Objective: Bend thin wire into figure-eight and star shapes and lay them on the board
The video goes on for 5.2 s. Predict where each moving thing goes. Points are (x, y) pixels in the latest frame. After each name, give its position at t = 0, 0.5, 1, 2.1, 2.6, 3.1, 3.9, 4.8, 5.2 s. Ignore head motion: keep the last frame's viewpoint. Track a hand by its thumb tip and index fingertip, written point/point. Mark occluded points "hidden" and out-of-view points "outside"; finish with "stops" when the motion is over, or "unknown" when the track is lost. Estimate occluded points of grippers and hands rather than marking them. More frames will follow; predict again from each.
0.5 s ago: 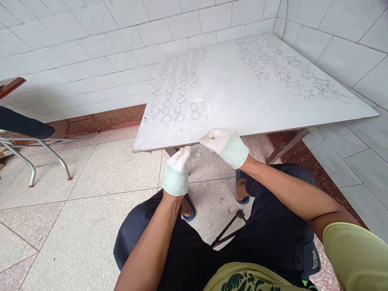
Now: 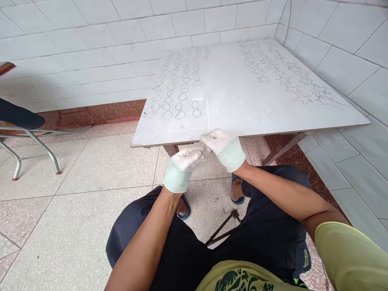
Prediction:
thin metal wire piece: (199, 144) (195, 142) (190, 148) (193, 150) (199, 148) (196, 142) (198, 138) (198, 137) (193, 140)
left hand: (202, 152)/(202, 150) (192, 146)/(194, 151) unknown
right hand: (201, 137)/(207, 151) (196, 139)/(202, 151) (192, 148)/(198, 160) (194, 151)/(201, 162) (200, 145)/(206, 159) (200, 138)/(207, 152) (202, 134)/(207, 148) (203, 134)/(207, 146) (195, 142)/(202, 153)

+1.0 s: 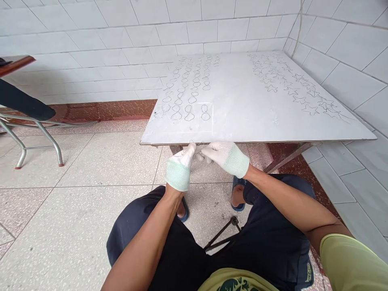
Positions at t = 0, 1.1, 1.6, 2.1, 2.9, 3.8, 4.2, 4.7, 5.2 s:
thin metal wire piece: (198, 149) (202, 151) (208, 150) (205, 144) (207, 140) (208, 139) (202, 142) stops
right hand: (201, 150)/(205, 162) (203, 153)/(209, 164) (209, 146)/(215, 161) (210, 141)/(216, 154) (211, 136)/(216, 150) (213, 137)/(216, 149) (204, 144)/(210, 155) (205, 151)/(208, 157) (205, 149)/(204, 152)

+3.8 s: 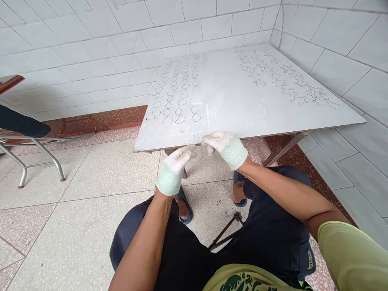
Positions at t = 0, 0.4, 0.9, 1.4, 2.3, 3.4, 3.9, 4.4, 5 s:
thin metal wire piece: (198, 141) (192, 144) (192, 146) (193, 144) (192, 146) (196, 151) (195, 147) (194, 147) (191, 138)
right hand: (202, 138)/(206, 149) (195, 146)/(202, 156) (196, 152)/(200, 158) (197, 150)/(196, 153) (192, 150)/(198, 154) (199, 155)/(201, 155) (199, 151)/(200, 155) (198, 151)/(200, 154) (203, 140)/(199, 139)

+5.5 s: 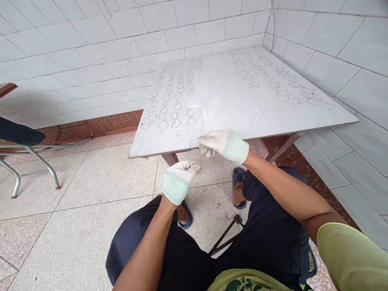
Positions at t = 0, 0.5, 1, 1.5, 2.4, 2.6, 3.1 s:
thin metal wire piece: (194, 145) (194, 151) (193, 155) (195, 147) (198, 157) (197, 155) (197, 159)
left hand: (199, 165)/(200, 170) (200, 164)/(194, 178) (194, 163)/(191, 177) (198, 160)/(198, 158) (203, 168)/(198, 168) stops
right hand: (195, 142)/(201, 151) (198, 155)/(201, 161) (196, 154)/(201, 161) (193, 156)/(200, 157) (193, 163)/(205, 163) (194, 160)/(204, 163) (190, 147)/(204, 159)

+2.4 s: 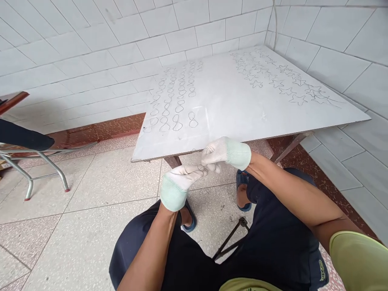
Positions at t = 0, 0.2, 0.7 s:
right hand: (194, 166)/(207, 167) (195, 163)/(206, 166) (191, 150)/(206, 162)

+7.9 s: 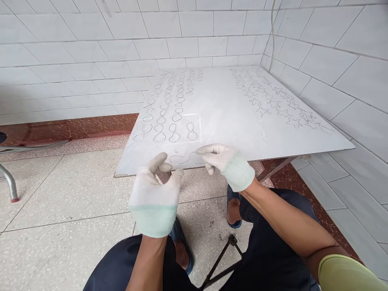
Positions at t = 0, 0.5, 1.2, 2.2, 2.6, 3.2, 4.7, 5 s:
thin metal wire piece: (182, 158) (184, 171) (198, 163) (194, 174) (191, 175) (184, 175) (190, 172) (186, 176)
left hand: (178, 166)/(164, 155) (160, 161)/(170, 162) (174, 177)/(173, 190) unknown
right hand: (202, 158)/(194, 155) (191, 178)/(188, 181) (216, 144)/(227, 155) (192, 171)/(211, 180) (185, 173)/(202, 188) (186, 175)/(184, 184) (190, 171)/(188, 184) (187, 177)/(183, 185)

